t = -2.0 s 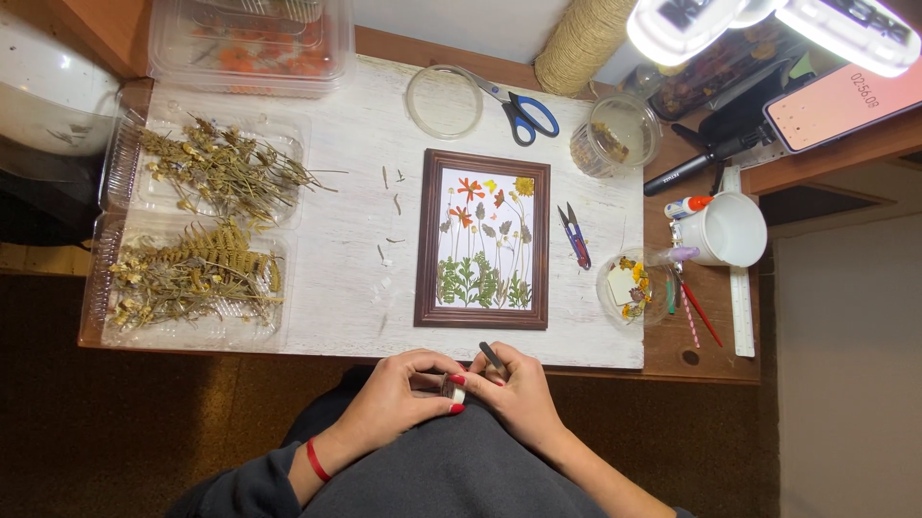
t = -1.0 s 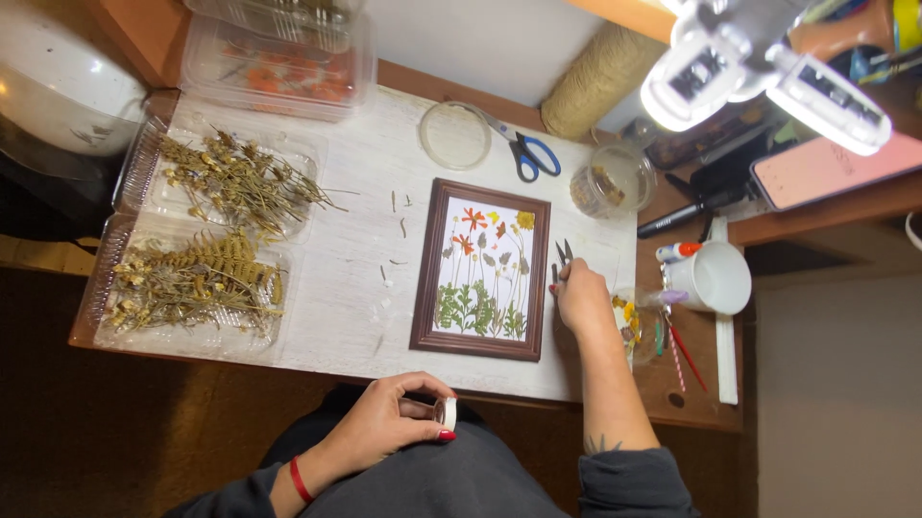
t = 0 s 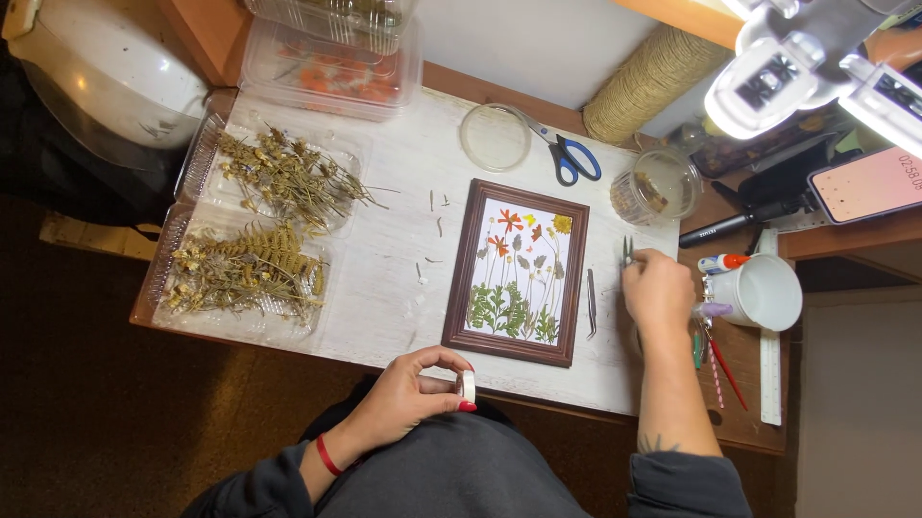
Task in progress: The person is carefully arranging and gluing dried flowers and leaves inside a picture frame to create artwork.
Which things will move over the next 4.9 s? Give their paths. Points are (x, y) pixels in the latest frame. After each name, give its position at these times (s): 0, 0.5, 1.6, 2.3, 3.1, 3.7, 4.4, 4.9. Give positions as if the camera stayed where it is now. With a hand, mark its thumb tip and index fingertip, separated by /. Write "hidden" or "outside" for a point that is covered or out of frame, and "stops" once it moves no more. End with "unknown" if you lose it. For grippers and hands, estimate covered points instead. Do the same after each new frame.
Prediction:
small white tape roll: (467, 387) (460, 372) (455, 371) (443, 369) hidden hidden (370, 321) (370, 321)
red and blue thread snips: (628, 255) (554, 341) (479, 362) (545, 311) (598, 270) (605, 280) stops
left hand: (462, 403)/(469, 375) (458, 388)/(465, 360) (454, 388)/(463, 357) (443, 384)/(453, 356) (386, 339)/(392, 316) (412, 338)/(425, 314) (418, 342)/(434, 317) (417, 351)/(431, 324)
right hand: (628, 270)/(633, 259) (557, 329)/(538, 313) (481, 363)/(489, 363) (463, 357)/(475, 360) (598, 275)/(618, 273) (554, 277)/(554, 274) (452, 326)/(429, 332) (451, 330)/(429, 333)

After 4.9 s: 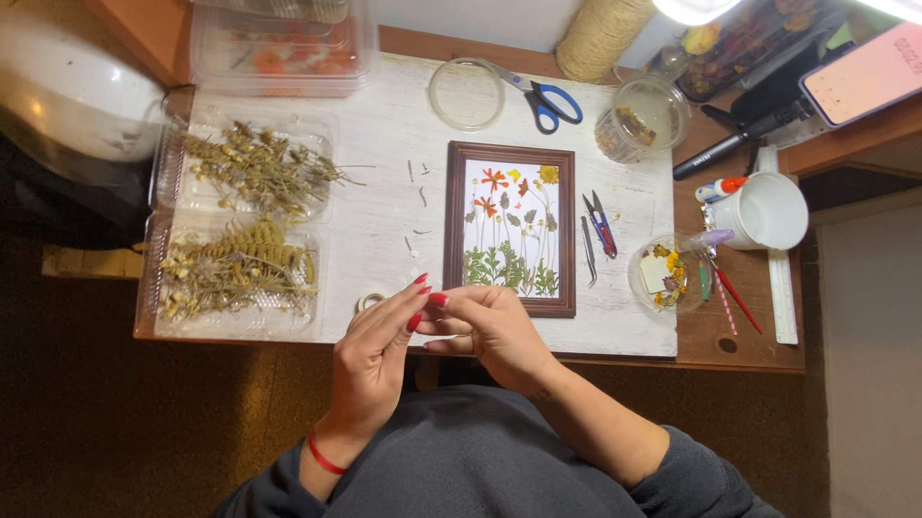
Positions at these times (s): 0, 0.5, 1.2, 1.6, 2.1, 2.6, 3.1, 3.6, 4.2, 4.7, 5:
black tweezers: (588, 249) (588, 249) (588, 249) (588, 249) (588, 249) (601, 245) (617, 241) (550, 272) (547, 274) stops
left hand: (413, 321)/(423, 292) (411, 318)/(425, 292) (367, 295)/(386, 277) (365, 301)/(397, 287) (411, 298)/(457, 295) (418, 303)/(466, 298) (441, 297)/(486, 299) (434, 293)/(490, 294) (425, 289)/(489, 294) (426, 294)/(482, 295) (440, 299)/(484, 296)
right hand: (446, 295)/(426, 303) (442, 299)/(422, 309) (440, 311)/(441, 305) (446, 310)/(441, 299) (598, 264)/(610, 259) (601, 259)/(607, 265) (592, 268)/(613, 253) (525, 292)/(521, 280) (520, 292)/(516, 281) (516, 292)/(512, 282) (515, 292)/(509, 286)

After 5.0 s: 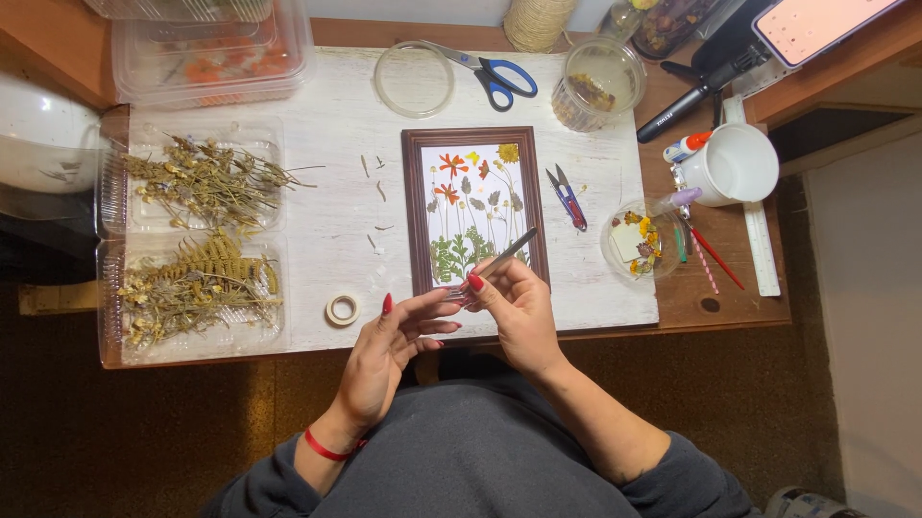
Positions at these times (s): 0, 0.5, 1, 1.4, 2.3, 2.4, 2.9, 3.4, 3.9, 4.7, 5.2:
black tweezers: (500, 259) (538, 245) (553, 240) (555, 242) (540, 234) (535, 227) (513, 220) (509, 221) (491, 221) (483, 221) (482, 222)
left hand: (393, 302)/(444, 291) (433, 317)/(439, 291) (467, 257)/(462, 247) (466, 256)/(462, 244) (471, 262)/(464, 256) (471, 264)/(466, 257) (468, 264)/(466, 256) (467, 267)/(464, 259) (466, 275)/(463, 260) stops
right hand: (475, 282)/(470, 276) (506, 269)/(502, 267) (533, 258)/(530, 254) (533, 262)/(530, 259) (520, 252)/(519, 253) (514, 247)/(515, 248) (501, 241)/(503, 237) (498, 245)/(499, 243) (487, 245)/(491, 240) stops

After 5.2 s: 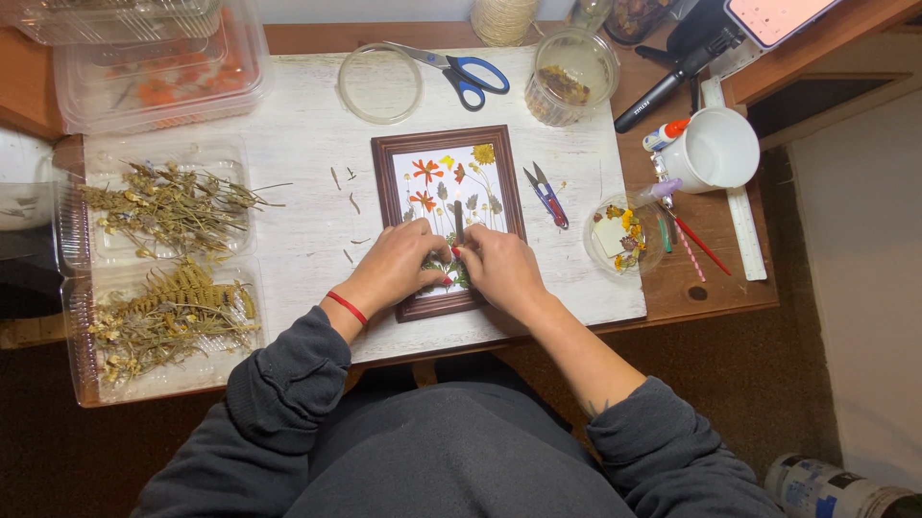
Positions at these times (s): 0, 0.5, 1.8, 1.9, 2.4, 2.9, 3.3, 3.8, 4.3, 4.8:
black tweezers: (458, 227) (459, 228) (477, 219) (484, 219) (481, 227) stops

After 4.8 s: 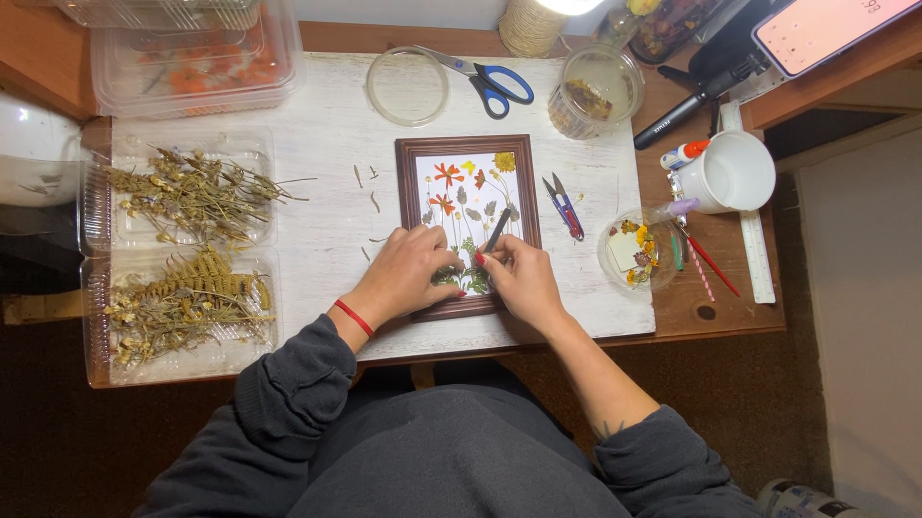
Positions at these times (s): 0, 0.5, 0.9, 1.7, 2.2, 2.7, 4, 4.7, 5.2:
black tweezers: (496, 233) (496, 234) (497, 234) (496, 235) (497, 235) (498, 235) (522, 230) (490, 231) (487, 233)
left hand: (458, 295)/(454, 271) (460, 288)/(458, 275) (461, 277)/(460, 266) (461, 264)/(464, 263) (466, 271)/(465, 268) (464, 265)/(461, 261) (436, 275)/(460, 256) (457, 317)/(462, 292) (456, 317)/(462, 292)
right hand: (482, 258)/(484, 255) (484, 258)/(485, 254) (484, 259)/(486, 255) (484, 260)/(487, 257) (484, 260)/(485, 255) (485, 259)/(486, 256) (503, 253)/(502, 253) (477, 251)/(488, 251) (475, 254)/(478, 248)

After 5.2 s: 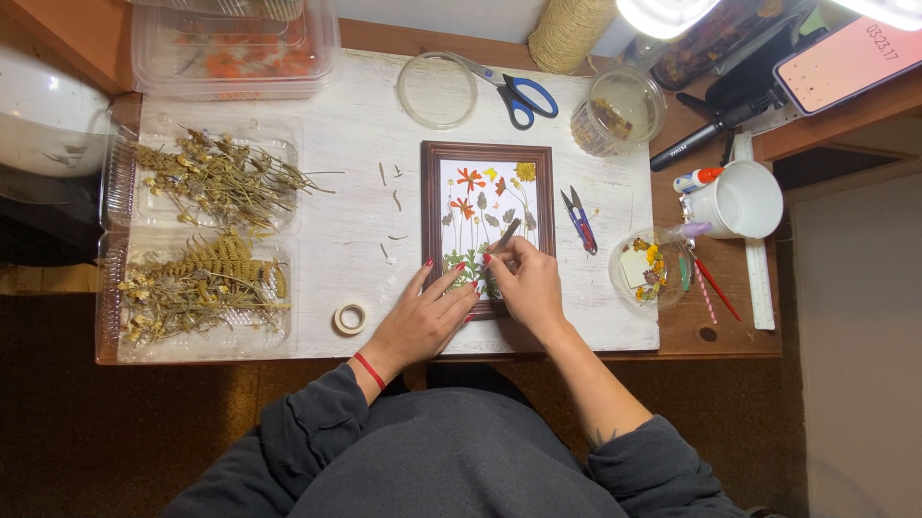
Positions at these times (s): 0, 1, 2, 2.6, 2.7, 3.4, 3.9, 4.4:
black tweezers: (504, 239) (503, 239) (490, 299) (481, 298) (481, 298) (511, 265) (489, 278) (566, 240)
left hand: (466, 318)/(474, 295) (475, 327)/(470, 283) (480, 330)/(472, 283) (476, 330)/(469, 287) (477, 330)/(468, 287) (479, 330)/(470, 285) (477, 330)/(470, 289) (429, 286)/(419, 257)
right hand: (491, 259)/(494, 253) (490, 258)/(494, 254) (508, 301)/(506, 297) (482, 308)/(482, 276) (481, 308)/(481, 278) (505, 281)/(487, 271) (493, 289)/(496, 282) (558, 250)/(542, 254)

